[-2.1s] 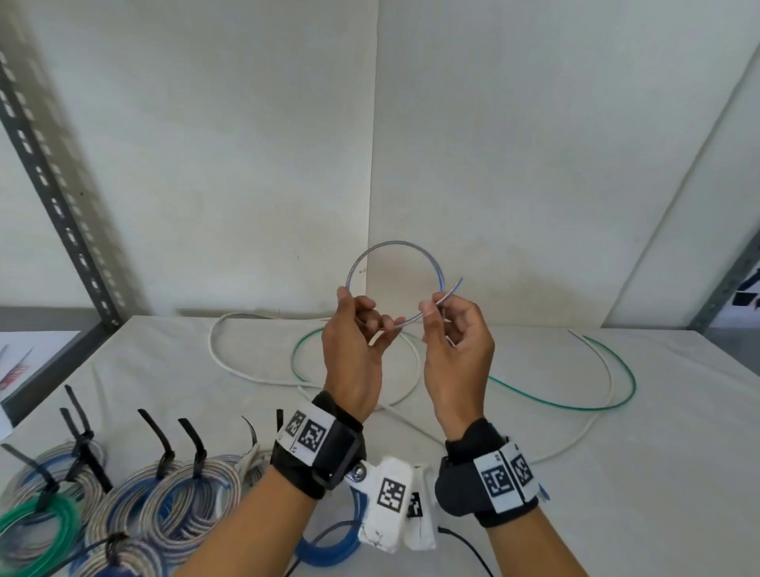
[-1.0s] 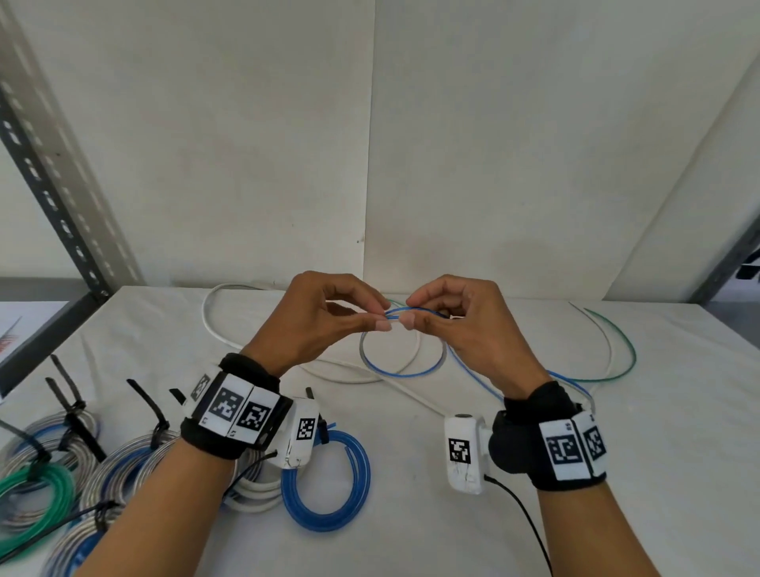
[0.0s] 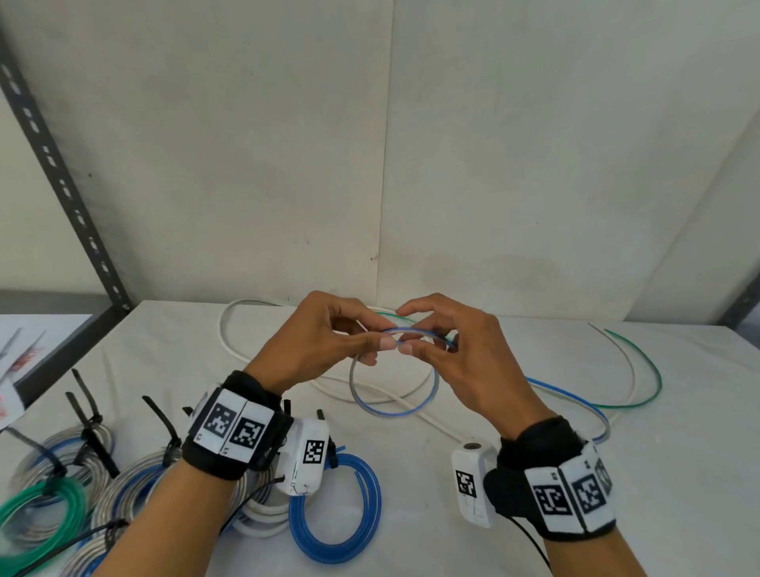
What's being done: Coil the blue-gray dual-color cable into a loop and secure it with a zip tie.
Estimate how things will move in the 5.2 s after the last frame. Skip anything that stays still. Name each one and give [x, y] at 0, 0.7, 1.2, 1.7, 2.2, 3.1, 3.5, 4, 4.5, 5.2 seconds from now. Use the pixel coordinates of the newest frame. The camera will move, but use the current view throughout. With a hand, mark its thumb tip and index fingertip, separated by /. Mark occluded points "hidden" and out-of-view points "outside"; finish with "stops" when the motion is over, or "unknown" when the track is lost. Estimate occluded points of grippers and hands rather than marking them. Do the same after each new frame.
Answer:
blue-gray dual-color cable: [397, 372] [394, 333] [381, 319] [391, 301] [402, 307] [377, 331] [381, 322] [376, 333] [386, 322] [385, 307]
left hand: [391, 345]/[393, 333] [367, 315]/[370, 308] [364, 302]/[362, 298] [360, 282]/[367, 280] [374, 288]/[381, 290] [372, 281]/[348, 316] [360, 280]/[349, 310] [363, 282]/[354, 316] [362, 280]/[365, 311] [354, 266]/[360, 301]
right hand: [403, 345]/[403, 320] [432, 299]/[436, 300] [436, 324]/[427, 305] [433, 293]/[419, 284] [434, 299]/[431, 289] [427, 301]/[425, 295] [406, 310]/[404, 302] [411, 311]/[406, 308] [417, 308]/[420, 302] [417, 304]/[417, 290]

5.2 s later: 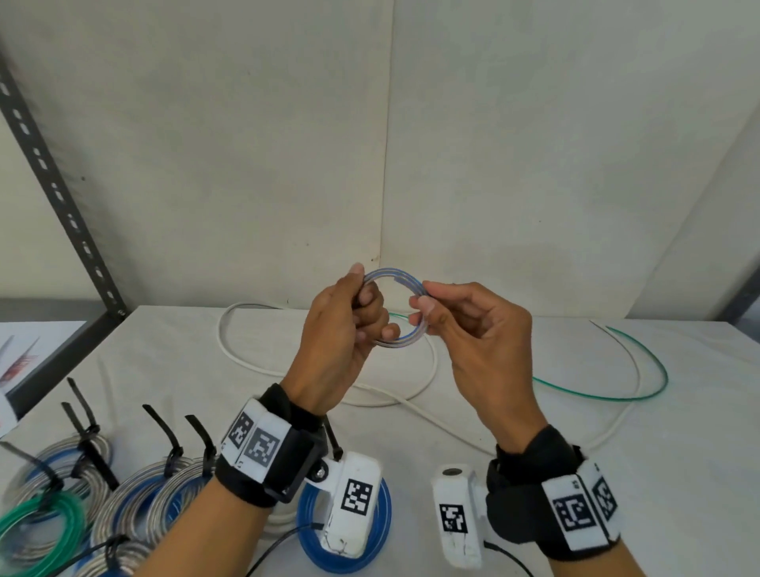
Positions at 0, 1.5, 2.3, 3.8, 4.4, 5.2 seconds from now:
blue-gray dual-color cable: [393, 308] [403, 314] [381, 305] [405, 334] [398, 298] [399, 301]
left hand: [359, 267]/[368, 302] [379, 283]/[389, 308] [347, 247]/[336, 289] [386, 272]/[371, 317] [363, 266]/[376, 301] [360, 259]/[377, 297]
right hand: [426, 305]/[426, 290] [435, 297]/[432, 284] [421, 304]/[415, 295] [433, 306]/[423, 293] [441, 291]/[436, 273] [441, 289]/[440, 271]

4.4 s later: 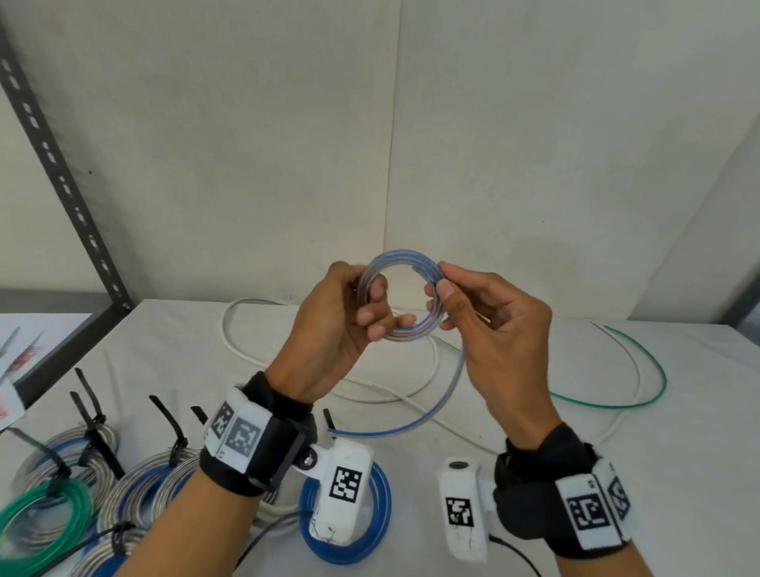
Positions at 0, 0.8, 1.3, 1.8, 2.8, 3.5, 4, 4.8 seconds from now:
blue-gray dual-color cable: [401, 295] [402, 298] [405, 360] [387, 292] [392, 296] [418, 343] [382, 292] [407, 337]
left hand: [366, 263]/[379, 298] [364, 256]/[380, 294] [411, 296]/[396, 348] [348, 242]/[354, 291] [358, 258]/[361, 293] [402, 282]/[410, 328] [340, 246]/[346, 288] [409, 294]/[395, 332]
right hand: [444, 289]/[439, 271] [444, 286]/[443, 269] [424, 325]/[415, 318] [424, 299]/[429, 283] [445, 289]/[431, 269] [439, 304]/[430, 293] [421, 302]/[429, 294] [435, 312]/[429, 299]

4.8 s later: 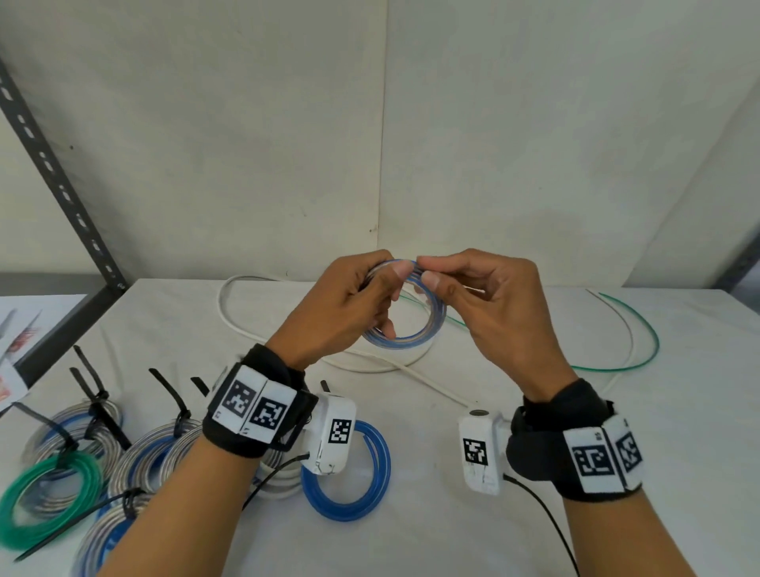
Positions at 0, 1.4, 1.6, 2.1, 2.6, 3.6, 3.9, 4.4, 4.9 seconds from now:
blue-gray dual-color cable: [403, 305] [704, 437] [726, 482] [707, 481] [550, 343] [399, 312] [407, 311] [409, 324] [414, 327]
black zip tie: hidden outside outside outside [663, 330] [436, 291] [428, 296] [428, 309] [442, 310]
left hand: [404, 261]/[390, 299] [715, 382]/[716, 422] [744, 429]/[745, 470] [715, 427]/[724, 468] [533, 297]/[544, 327] [393, 272]/[396, 288] [407, 272]/[407, 288] [415, 281]/[416, 298] [426, 287]/[436, 295]
right hand: [431, 279]/[424, 265] outside/[755, 420] outside outside [626, 343]/[610, 337] [433, 291]/[414, 296] [439, 280]/[415, 324] [429, 298]/[427, 347] [442, 294]/[445, 342]

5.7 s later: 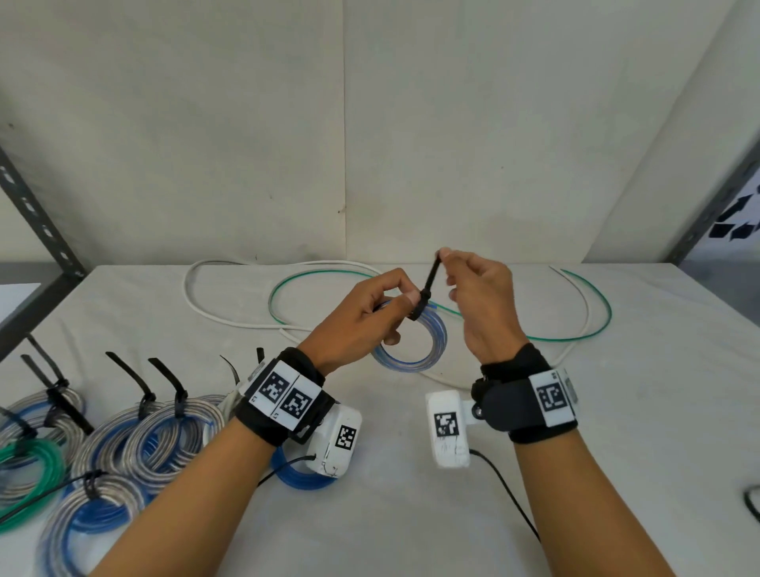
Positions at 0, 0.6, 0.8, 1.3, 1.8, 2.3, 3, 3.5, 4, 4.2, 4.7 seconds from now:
blue-gray dual-color cable: [408, 335] [413, 331] [418, 333] [405, 314] [397, 293] [407, 299] [393, 315] [407, 335] [383, 332] [361, 325] [267, 394]
black zip tie: [427, 288] [426, 270] [437, 265] [406, 263] [395, 241] [414, 248] [397, 282] [429, 290] [403, 287] [353, 283] [256, 339]
left hand: [412, 289]/[409, 308] [423, 277]/[407, 309] [426, 281]/[409, 309] [403, 261]/[391, 291] [377, 273]/[384, 269] [400, 278]/[403, 281] [397, 261]/[378, 288] [425, 288]/[394, 308] [412, 279]/[381, 305] [375, 299]/[362, 299] [264, 372]/[260, 371]
right hand: [444, 253]/[436, 256] [428, 253]/[421, 259] [441, 243]/[434, 250] [417, 264]/[409, 264] [410, 278]/[411, 275] [420, 253]/[425, 234] [413, 267]/[400, 271] [422, 251]/[435, 220] [409, 262]/[407, 263] [369, 260]/[369, 264] [291, 374]/[289, 362]

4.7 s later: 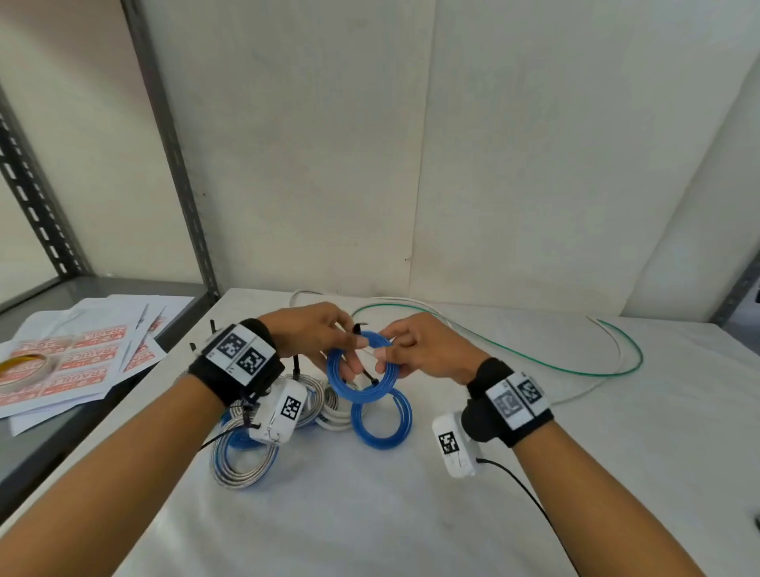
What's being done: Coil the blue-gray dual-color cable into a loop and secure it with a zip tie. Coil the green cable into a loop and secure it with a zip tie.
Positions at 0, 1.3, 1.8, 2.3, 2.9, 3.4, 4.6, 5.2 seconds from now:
blue-gray dual-color cable: [362, 366] [356, 438] stops
black zip tie: [359, 331] [360, 393] stops
green cable: [493, 345] [523, 233] [492, 227] [469, 234] [458, 235] [486, 260] [435, 298] [420, 288]
left hand: [363, 350]/[358, 353] [433, 239]/[425, 260] [406, 231]/[413, 239] [401, 245]/[404, 241] [415, 258]/[423, 254] [428, 286]/[435, 278] [424, 279]/[432, 303] [403, 269]/[406, 288]
right hand: [378, 356]/[375, 351] [556, 239]/[548, 236] [481, 283]/[490, 254] [433, 325]/[416, 299] [449, 291]/[448, 295] [471, 291]/[449, 283] [448, 292]/[444, 292] [432, 294]/[434, 293]

